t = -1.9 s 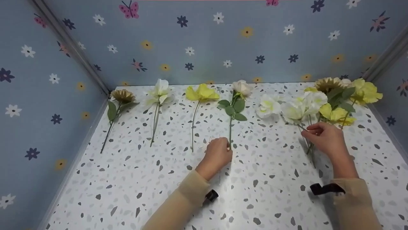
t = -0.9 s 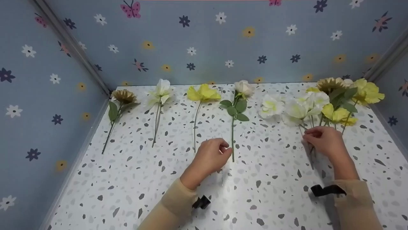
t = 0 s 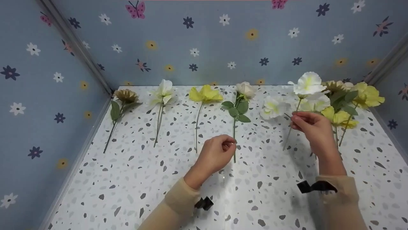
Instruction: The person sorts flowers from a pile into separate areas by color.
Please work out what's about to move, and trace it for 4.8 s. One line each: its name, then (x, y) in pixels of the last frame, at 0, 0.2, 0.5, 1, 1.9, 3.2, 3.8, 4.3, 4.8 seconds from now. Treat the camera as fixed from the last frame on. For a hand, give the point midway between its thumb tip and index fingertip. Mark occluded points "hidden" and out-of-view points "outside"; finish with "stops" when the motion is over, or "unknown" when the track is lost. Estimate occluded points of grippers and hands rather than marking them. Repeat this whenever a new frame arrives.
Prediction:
white flower: (301, 98) (286, 97) (264, 100) (254, 99) (252, 100) (147, 79) (164, 102) (171, 104) (166, 105)
left hand: (231, 141) (237, 143) (243, 145) (243, 147) (239, 146) (147, 115) (152, 126) (154, 128) (147, 133)
right hand: (287, 113) (274, 110) (254, 114) (245, 117) (242, 118) (339, 123) (340, 129) (337, 130) (337, 131)

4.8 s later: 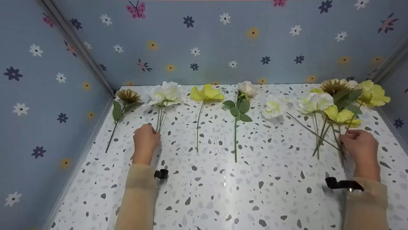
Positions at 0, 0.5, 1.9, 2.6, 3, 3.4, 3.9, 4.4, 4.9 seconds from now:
white flower: (166, 105) (174, 105) stops
white flower with long stem: (285, 112) (285, 112) (285, 113) (292, 109) (328, 79) (299, 78) (275, 85) (268, 87) (265, 87)
left hand: (148, 133) (154, 134) (151, 135) (154, 128) (169, 119) (202, 125) (236, 148) (243, 156) (244, 157)
right hand: (340, 130) (338, 131) (302, 126) (303, 124) (314, 111) (282, 110) (257, 119) (250, 123) (250, 123)

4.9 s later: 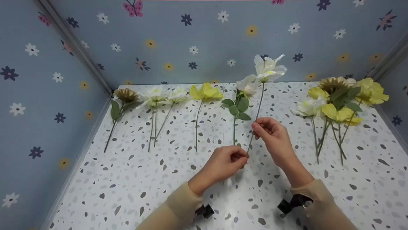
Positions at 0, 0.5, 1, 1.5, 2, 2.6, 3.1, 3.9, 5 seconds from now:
white flower with long stem: (263, 85) (268, 87) (268, 87) (241, 78) (172, 70) (162, 89) stops
yellow flower with long stem: (363, 99) (363, 99) (363, 99) (363, 99) (363, 99) (363, 99) (363, 99) (364, 100) (388, 72)
left hand: (243, 156) (243, 155) (242, 154) (219, 136) (167, 117) (149, 131) (147, 132) (149, 134) (150, 127)
right hand: (249, 122) (249, 122) (250, 122) (261, 117) (314, 114) (333, 126) (333, 131) (343, 128) (349, 109)

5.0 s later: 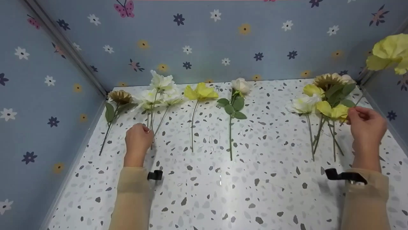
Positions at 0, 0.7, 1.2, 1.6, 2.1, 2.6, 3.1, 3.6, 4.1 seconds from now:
yellow flower with long stem: (380, 68) (289, 71) (262, 74) (267, 81) (254, 82) (262, 90) (258, 91) (213, 70) (196, 94)
left hand: (145, 129) (201, 129) (224, 141) (231, 146) (232, 148) (233, 152) (228, 146) (197, 127) (185, 133)
right hand: (343, 105) (259, 116) (238, 129) (237, 130) (234, 134) (237, 129) (240, 127) (288, 110) (307, 123)

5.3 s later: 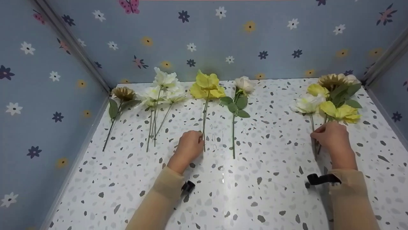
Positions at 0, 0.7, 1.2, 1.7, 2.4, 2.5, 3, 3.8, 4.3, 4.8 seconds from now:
white flower: (311, 112) (313, 99) (312, 84) (273, 91) (265, 93) (265, 93) (259, 94) (266, 96) (227, 71) (174, 74)
left hand: (198, 139) (194, 139) (200, 129) (225, 138) (239, 147) (240, 147) (242, 150) (236, 145) (204, 122) (165, 116)
right hand: (308, 133) (306, 119) (296, 107) (258, 114) (248, 121) (248, 121) (246, 122) (248, 121) (292, 108) (336, 120)

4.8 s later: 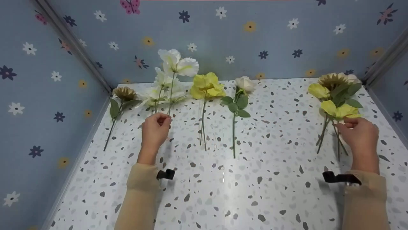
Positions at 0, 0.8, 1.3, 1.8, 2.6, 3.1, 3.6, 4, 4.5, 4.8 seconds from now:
white flower: (174, 74) (170, 94) stops
yellow flower: (339, 116) (339, 116) (338, 120) (337, 111) (337, 90) (270, 98) (260, 104) (260, 105) (261, 103) (234, 88)
left hand: (166, 115) (159, 127) (159, 127) (160, 131) (171, 120) (222, 135) (242, 149) (242, 150) (236, 146) (220, 132)
right hand: (336, 119) (332, 128) (334, 130) unknown

